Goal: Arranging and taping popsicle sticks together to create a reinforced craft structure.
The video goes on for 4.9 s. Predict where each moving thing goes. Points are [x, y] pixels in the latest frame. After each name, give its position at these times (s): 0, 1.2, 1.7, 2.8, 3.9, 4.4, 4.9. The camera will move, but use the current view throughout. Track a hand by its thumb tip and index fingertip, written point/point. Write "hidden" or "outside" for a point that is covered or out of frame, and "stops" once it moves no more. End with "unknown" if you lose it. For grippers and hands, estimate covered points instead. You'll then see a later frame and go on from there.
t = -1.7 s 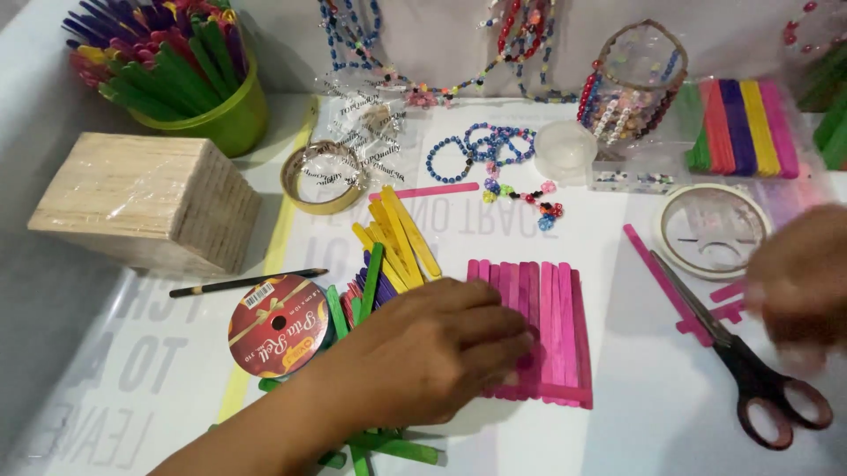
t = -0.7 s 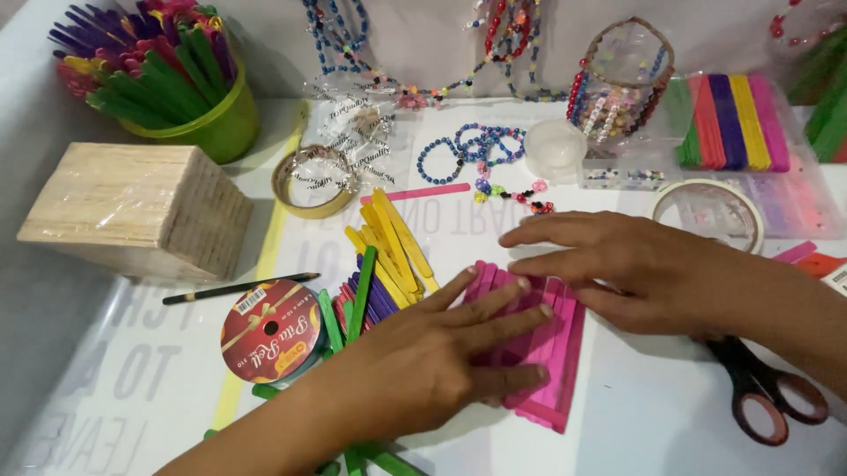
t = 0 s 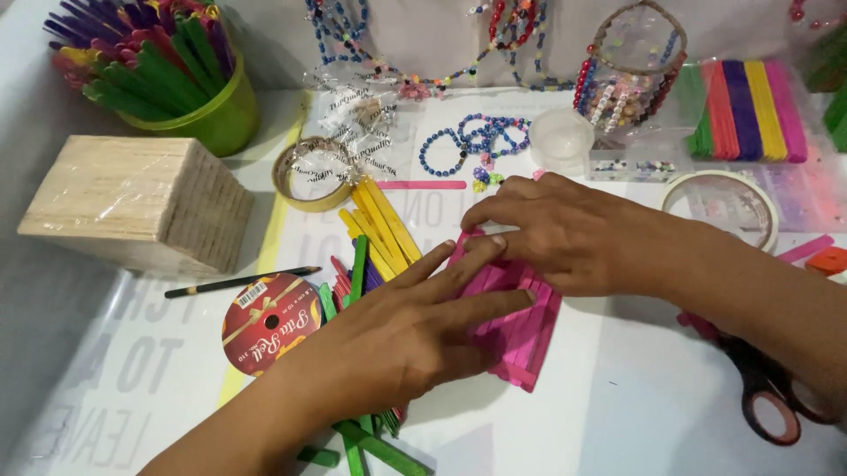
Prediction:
pink popsicle stick panel: [504, 311] [551, 335] [540, 339] [535, 328] stops
pink popsicle stick: [695, 324] [695, 324] [695, 324] [695, 324] [687, 243] [707, 317] [680, 322]
pink popsicle stick: [805, 249] [805, 249] [805, 249] [805, 249] hidden [750, 278] [701, 267]
pile of colored popsicle sticks: [364, 275] [390, 367] [348, 269] [389, 337] stops
left hand: [489, 363]/[490, 358] [448, 288]/[459, 222] [504, 368]/[480, 296] [391, 201]/[390, 188] [514, 223]/[515, 213] [459, 203]/[454, 197] [415, 169]/[413, 178]
right hand: [501, 280]/[472, 262] [658, 321]/[634, 339] [550, 271]/[540, 261] [776, 244]/[774, 248] [707, 275]/[693, 265] [789, 278]/[771, 275] [752, 281]/[761, 292]

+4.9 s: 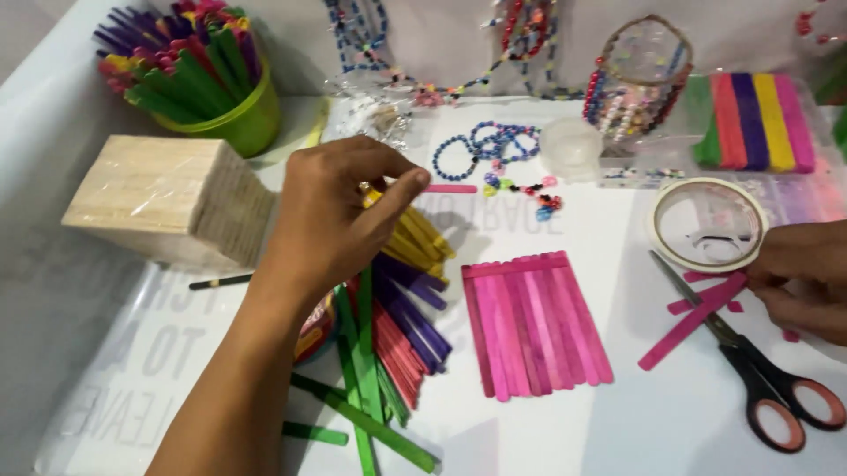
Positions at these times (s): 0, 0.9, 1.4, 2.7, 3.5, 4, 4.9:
pink popsicle stick: [708, 275] [813, 270] [558, 283] [656, 229] [538, 248] [531, 259] [529, 263]
left hand: [426, 171]/[424, 180] [473, 217]/[465, 224] [561, 315]/[561, 282] [468, 194]/[473, 204] [473, 257]/[477, 260] [470, 262]/[475, 265] [441, 269]/[458, 272]
right hand: [759, 290]/[768, 301] outside [613, 285]/[594, 277] [742, 212]/[727, 218] [600, 250]/[594, 219] [591, 270]/[586, 251] [593, 260]/[585, 248]

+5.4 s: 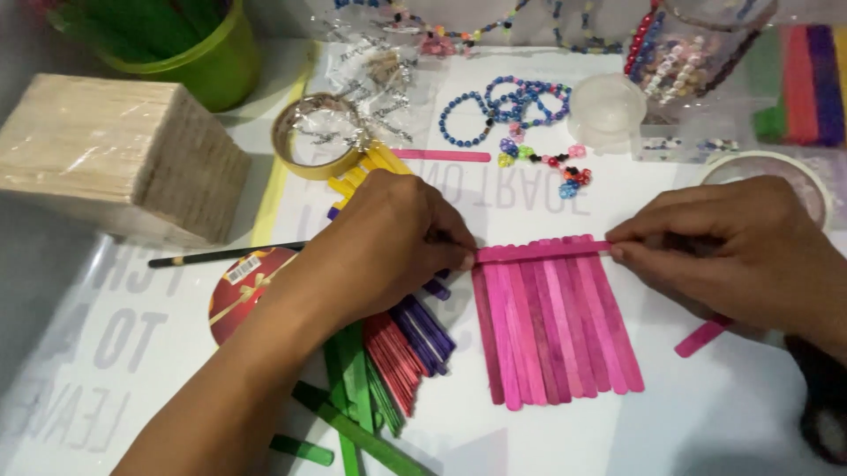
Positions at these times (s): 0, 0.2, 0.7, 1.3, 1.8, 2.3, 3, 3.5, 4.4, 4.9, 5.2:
black and red scissors: [818, 377] [818, 377] [818, 377] [818, 377] [818, 377] [818, 377] [818, 377] [818, 377] [793, 349] [773, 333] [757, 321]
pink popsicle stick: [543, 250] [539, 252] [537, 249] [536, 253] [536, 252] [535, 252] [573, 275] [603, 268] [566, 256] [567, 251] [572, 248]
left hand: [459, 255]/[474, 253] [464, 269]/[472, 253] [455, 254]/[462, 253] [455, 259]/[460, 263] [455, 259]/[458, 263] [458, 261]/[460, 260] [578, 287]/[562, 276] [589, 285]/[549, 307] [566, 259]/[558, 285] [558, 259]/[556, 286] [562, 259]/[560, 280]
right hand: [618, 255]/[611, 239] [615, 254]/[607, 248] [610, 246]/[595, 234] [608, 253]/[595, 244] [615, 253]/[593, 244] [609, 245]/[600, 245] [615, 267]/[626, 272] [626, 256]/[620, 249] [811, 413]/[829, 341] unknown

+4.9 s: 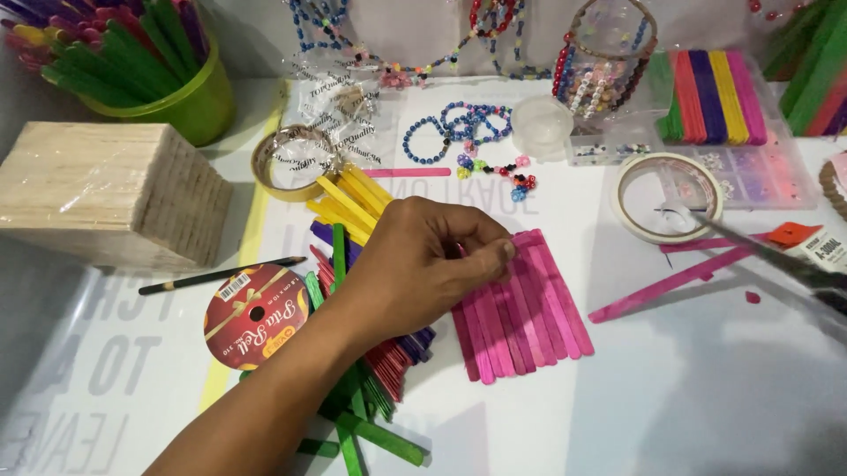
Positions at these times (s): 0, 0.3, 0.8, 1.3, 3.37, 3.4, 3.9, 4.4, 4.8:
black and red scissors: [704, 304] [686, 293] [648, 268] [574, 247] [632, 432] [633, 433] [659, 436] [667, 436] [663, 414]
pink popsicle stick: [516, 241] [520, 238] [481, 222] [548, 304] [657, 358] [659, 356] [684, 343] [684, 351] [670, 326]
left hand: [509, 247]/[511, 271] [513, 247]/[513, 265] [476, 228]/[478, 249] [532, 310]/[535, 330] [644, 362]/[639, 380] [643, 361]/[640, 378] [671, 349]/[665, 363] [665, 355]/[666, 371] [657, 332]/[653, 346]

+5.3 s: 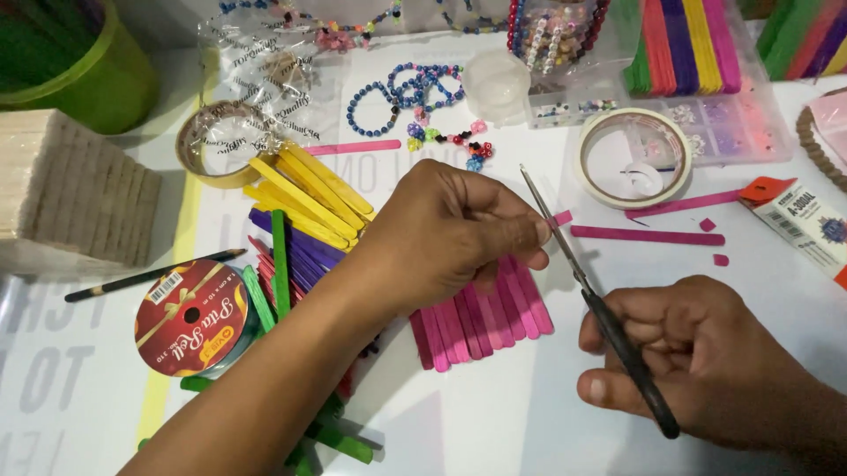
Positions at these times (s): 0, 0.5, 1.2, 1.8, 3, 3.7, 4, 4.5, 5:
black and red scissors: [590, 295] [611, 320] [610, 323] [608, 323] [650, 270] [599, 70] [629, 63] [633, 70] [601, 101]
pink popsicle stick: [559, 219] [588, 252] [587, 257] [583, 261] hidden [461, 124] [493, 130] [496, 140] [478, 183]
left hand: [544, 226]/[546, 244] [575, 257]/[573, 275] [576, 263]/[572, 284] [570, 267]/[565, 287] [568, 239]/[570, 244] [390, 87]/[383, 92] [432, 110]/[418, 113] [443, 120]/[429, 124] [415, 60]/[433, 61]
right hand: [577, 391]/[597, 372] [593, 425]/[613, 397] [589, 438]/[635, 410] [591, 442]/[618, 407] [638, 363]/[622, 349] [534, 169]/[549, 113] [559, 138]/[573, 107] [560, 147]/[569, 112] [542, 190]/[554, 149]

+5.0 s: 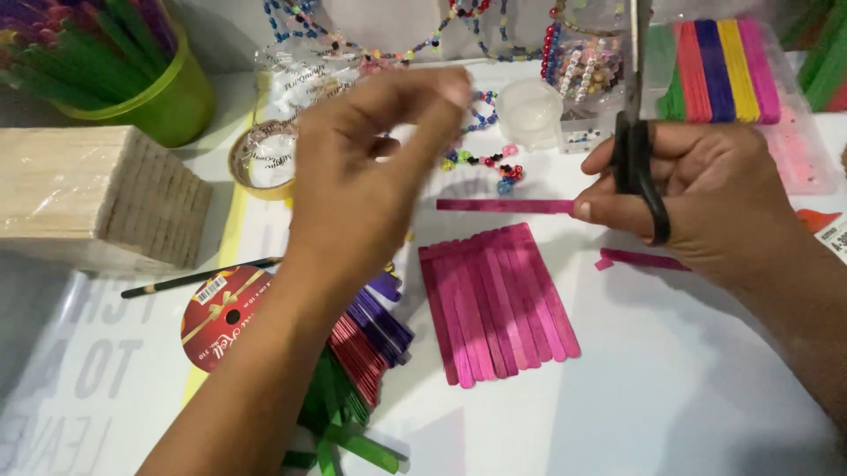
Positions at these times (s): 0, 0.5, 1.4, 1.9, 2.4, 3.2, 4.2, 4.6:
black and red scissors: [633, 132] [617, 149] [556, 240] [556, 239] [560, 247] [560, 235] [600, 302] [604, 300]
pink popsicle stick: [508, 206] [549, 224] [519, 171] [520, 177] [515, 184] [507, 186] [566, 243] [573, 246]
left hand: [460, 95]/[474, 95] [548, 227]/[543, 238] [504, 174]/[511, 184] [510, 174]/[514, 195] [508, 187]/[505, 209] [500, 194]/[499, 210] [555, 247]/[558, 261] [565, 255]/[563, 267]
right hand: [572, 216]/[585, 176] [553, 230]/[574, 189] [535, 343]/[552, 301] [536, 343]/[560, 301] [539, 347]/[583, 318] [548, 338]/[573, 302] [572, 404]/[606, 369] [573, 418]/[624, 377]

